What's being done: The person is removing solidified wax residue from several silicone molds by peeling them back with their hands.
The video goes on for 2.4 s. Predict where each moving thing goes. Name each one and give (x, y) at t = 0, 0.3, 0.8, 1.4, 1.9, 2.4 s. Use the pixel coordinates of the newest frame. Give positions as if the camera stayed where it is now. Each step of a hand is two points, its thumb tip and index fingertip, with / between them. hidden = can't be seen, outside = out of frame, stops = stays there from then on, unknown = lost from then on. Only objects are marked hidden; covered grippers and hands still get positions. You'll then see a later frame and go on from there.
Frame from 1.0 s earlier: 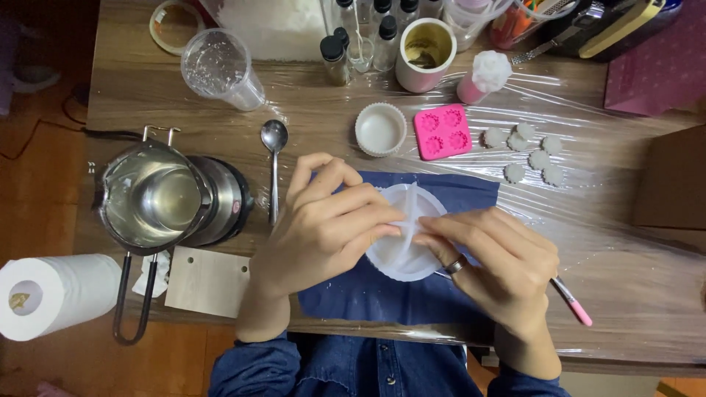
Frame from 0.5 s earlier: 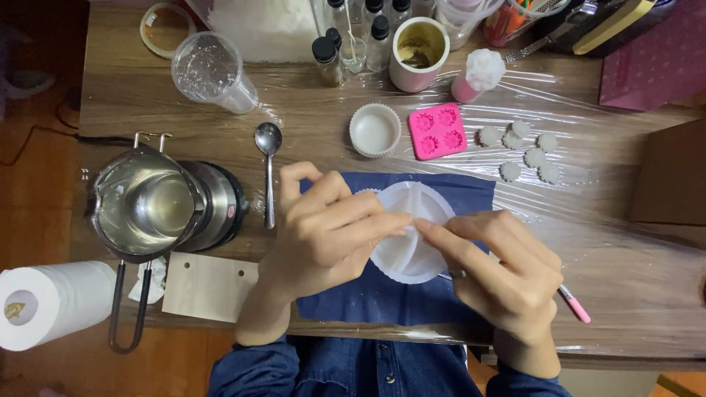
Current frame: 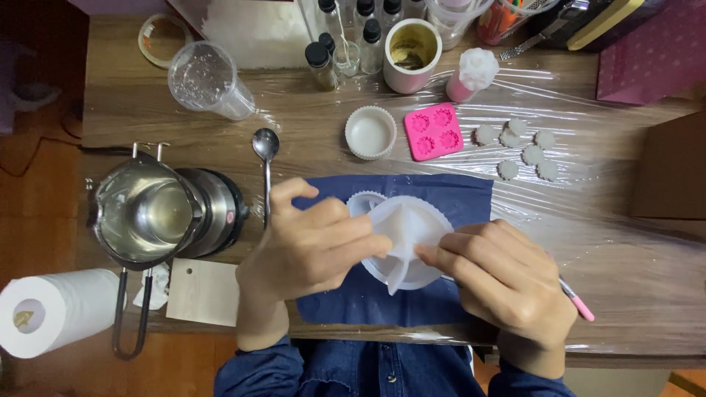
round translucent silicone mold with wax inside: (405, 243) (406, 243) (406, 267) (412, 346) (415, 371) (411, 345)
left hand: (370, 228)/(380, 245) (358, 222)/(376, 243) (402, 257)/(385, 258) (402, 350)/(376, 363) (391, 379)/(361, 395) (401, 344)/(364, 349)
right hand: (454, 257)/(423, 248) (456, 238)/(434, 246) (423, 276)/(440, 263) (436, 348)/(450, 357) (446, 381)/(464, 387) (431, 357)/(458, 359)

